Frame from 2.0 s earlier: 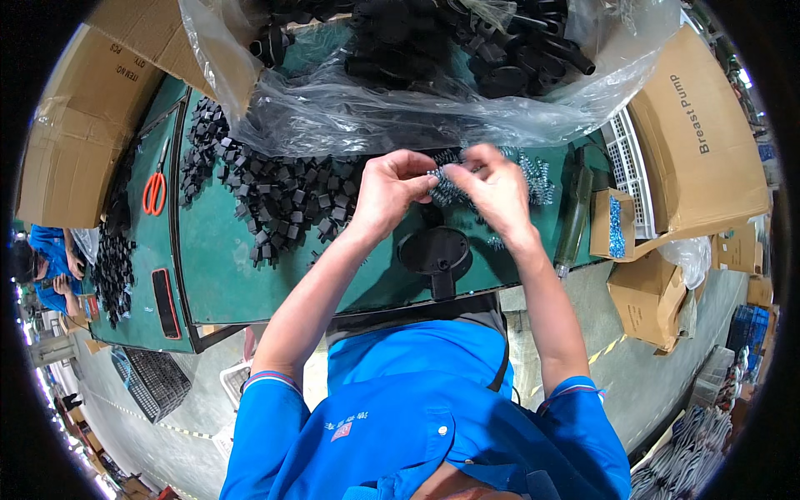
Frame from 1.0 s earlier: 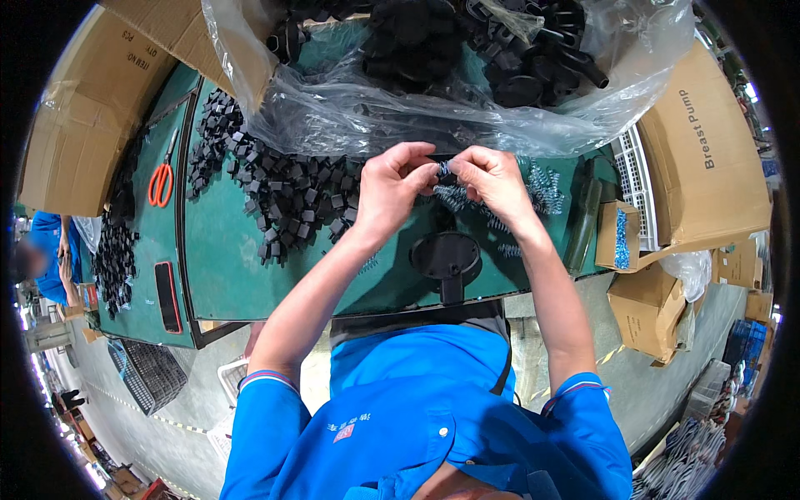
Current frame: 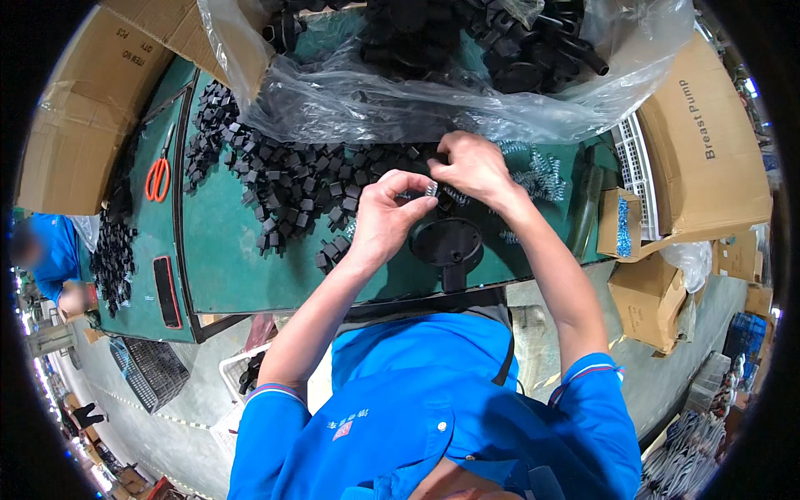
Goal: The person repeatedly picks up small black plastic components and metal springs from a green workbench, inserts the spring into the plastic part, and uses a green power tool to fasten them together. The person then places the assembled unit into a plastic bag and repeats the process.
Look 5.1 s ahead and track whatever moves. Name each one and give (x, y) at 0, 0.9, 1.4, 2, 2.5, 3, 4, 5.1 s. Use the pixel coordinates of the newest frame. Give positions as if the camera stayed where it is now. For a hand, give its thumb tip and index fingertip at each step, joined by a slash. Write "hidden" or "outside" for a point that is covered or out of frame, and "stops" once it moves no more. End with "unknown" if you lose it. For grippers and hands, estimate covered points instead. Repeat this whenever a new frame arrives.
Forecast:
green electric screwdriver: (585, 206) (585, 206) (585, 206) (585, 206) (585, 206) (585, 206) (585, 206) (601, 208)
round black plastic housing: (446, 245) (446, 245) (453, 242) (462, 244) (476, 286) (465, 300) (461, 273) (464, 267)
metal coil spring: (431, 190) (445, 202) hidden hidden hidden hidden hidden hidden
small black plastic cap: hidden (473, 193) (450, 197) (468, 202) (469, 247) (467, 257) hidden hidden
left hand: (431, 202)/(430, 188) (443, 210)/(439, 197) (442, 208)/(435, 181) (430, 217)/(435, 212) (453, 262)/(458, 234) (450, 263)/(456, 240) (450, 276)/(455, 243) (456, 267)/(453, 240)
right hand: (437, 164)/(447, 151) (479, 206)/(463, 180) (465, 207)/(450, 183) (463, 212)/(471, 191) (473, 260)/(478, 239) (470, 270)/(478, 257) (548, 240)/(562, 226) (543, 224)/(574, 167)

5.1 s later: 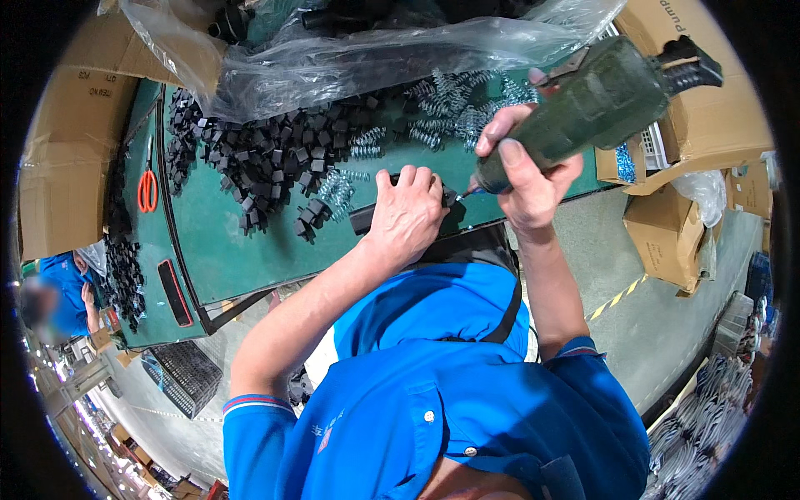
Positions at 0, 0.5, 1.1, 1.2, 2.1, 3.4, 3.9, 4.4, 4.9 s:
green electric screwdriver: (575, 115) (557, 118) (524, 144) (523, 146) (579, 135) stops
round black plastic housing: (444, 210) (448, 214) (366, 223) (368, 220) hidden hidden hidden hidden hidden
round black plastic housing: hidden hidden hidden hidden hidden hidden (407, 197) (440, 194) (440, 194)
left hand: (441, 213)/(433, 184) (443, 211)/(435, 190) (436, 208)/(437, 190) (434, 212)/(436, 194) (316, 292)/(308, 276) (316, 22)/outside (356, 178)/(372, 137) (373, 210)/(372, 178) (340, 209)/(339, 184)
right hand: (507, 143)/(535, 77) (480, 143)/(505, 83) (442, 186)/(455, 134) (441, 190)/(453, 136) (630, 147)/(633, 140) (535, 266)/(535, 263) (530, 274)/(530, 272) (568, 236)/(571, 237) (617, 212)/(620, 207)

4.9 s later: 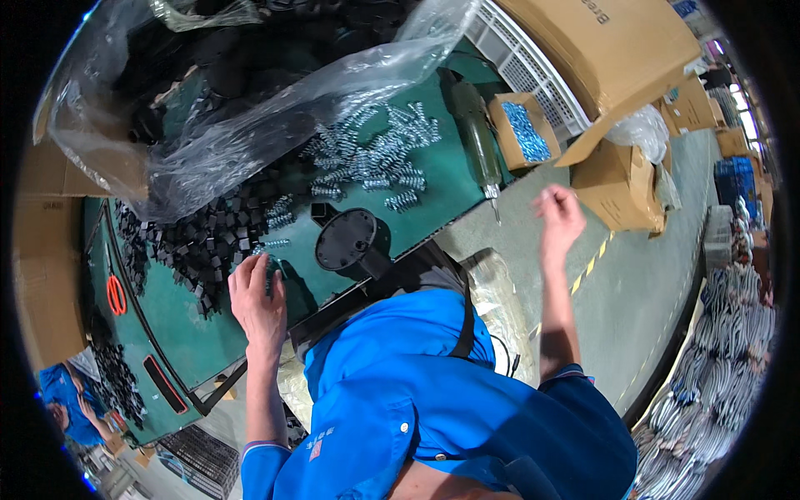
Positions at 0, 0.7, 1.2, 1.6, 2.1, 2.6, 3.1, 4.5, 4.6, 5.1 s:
round black plastic housing: (351, 242) (351, 242) (351, 242) (351, 242) (351, 242) (351, 242) (351, 242) (353, 235) (354, 235) (350, 283)
metal coil spring: hidden hidden hidden (290, 198) (306, 207) (323, 216) (323, 216) hidden hidden hidden
small black plastic cap: hidden hidden hidden hidden hidden hidden (257, 268) (314, 217) (317, 214) (325, 240)
left hand: (274, 276)/(266, 254) (270, 280)/(255, 261) (285, 228)/(288, 216) (290, 219)/(285, 200) (323, 215)/(321, 201) (260, 271)/(242, 267) (266, 276)/(247, 261) (334, 242)/(336, 230) (324, 238)/(334, 228) (315, 258)/(337, 250)
right hand: (541, 193)/(543, 188) (550, 129)/(547, 131) (506, 241)/(511, 236) (501, 231)/(507, 223) (509, 226)/(514, 220) (509, 224)/(513, 219) (508, 224)/(513, 219) (327, 214)/(326, 200) (328, 213)/(327, 199) (334, 249)/(332, 230)

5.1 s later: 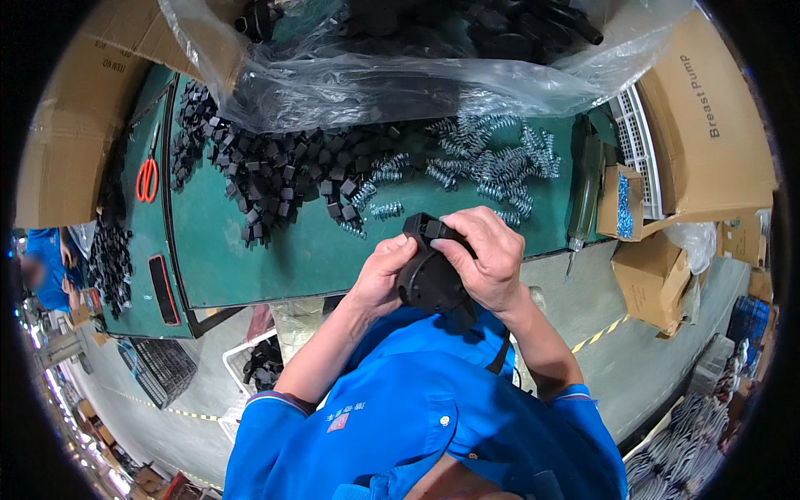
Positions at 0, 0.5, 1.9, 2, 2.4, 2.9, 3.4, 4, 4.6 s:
green electric screwdriver: (584, 194) (584, 194) (584, 194) (584, 194) (585, 182) (600, 206) (586, 195) (569, 188) (567, 203)
round black plastic housing: (434, 278) (426, 291) (443, 266) (446, 265) (435, 249) (435, 255) (437, 254) stops
left hand: (407, 238)/(431, 239) (407, 251)/(434, 248) (434, 257)/(435, 228) (430, 254)/(433, 226) (426, 252)/(426, 220) (425, 252)/(424, 224) (430, 251)/(429, 220) stops
right hand: (439, 240)/(450, 223) (439, 254)/(453, 239) (459, 241)/(452, 230) (456, 242)/(452, 234) (575, 187)/(606, 172) (589, 205)/(592, 190) (541, 199)/(566, 147) (514, 191)/(541, 140) (521, 206)/(548, 144)

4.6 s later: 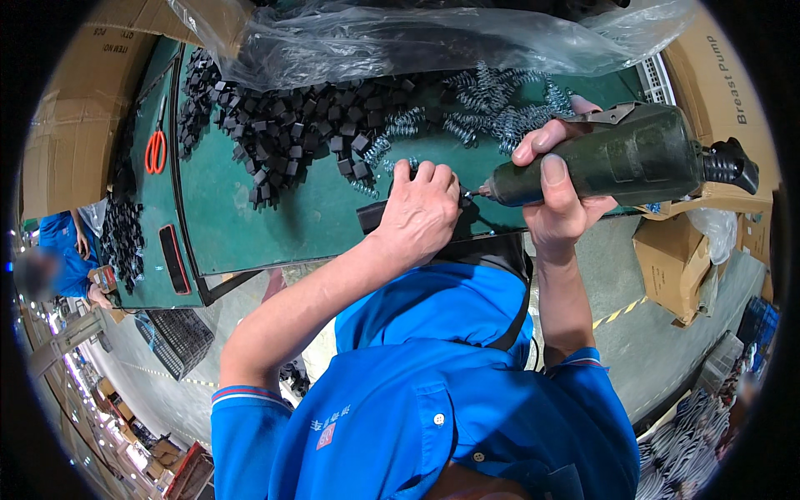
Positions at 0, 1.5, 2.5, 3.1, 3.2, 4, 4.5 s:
green electric screwdriver: (600, 160) (613, 135) (616, 159) stops
round black plastic housing: hidden hidden hidden outside outside (459, 194) (459, 194)
left hand: (451, 214)/(449, 184) (449, 242)/(454, 198) (299, 66)/(293, 49) outside outside (441, 128)/(440, 119) (463, 121)/(462, 118)
right hand: (548, 160)/(577, 95) (597, 160)/(624, 146) (649, 185)/(653, 187) (668, 192)/(665, 194) (659, 221)/(653, 226) (580, 258)/(581, 253) (589, 256)/(586, 252)

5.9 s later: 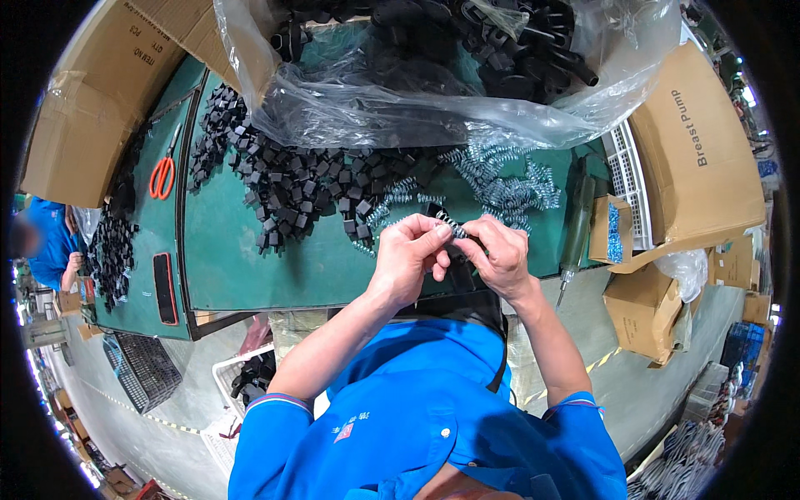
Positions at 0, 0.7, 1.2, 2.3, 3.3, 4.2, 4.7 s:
round black plastic housing: (456, 265) (456, 265) (456, 265) (456, 265) (443, 253) (447, 302) (460, 278)
metal coil spring: (452, 226) (434, 191) (432, 198) (442, 215) hidden hidden hidden
small black plastic cap: hidden hidden hidden (466, 206) (445, 210) (456, 256) hidden
left hand: (447, 229)/(445, 230) (445, 196)/(435, 210) (420, 201)/(419, 191) (440, 223)/(437, 209) (425, 239)/(423, 224) (434, 264)/(444, 266) (451, 268)/(455, 234)
right hand: (456, 242)/(466, 234) (494, 177)/(500, 154) (450, 172)/(437, 157) (474, 213)/(464, 189) (442, 216)/(455, 206) (453, 265)/(468, 260) (471, 269)/(469, 250)

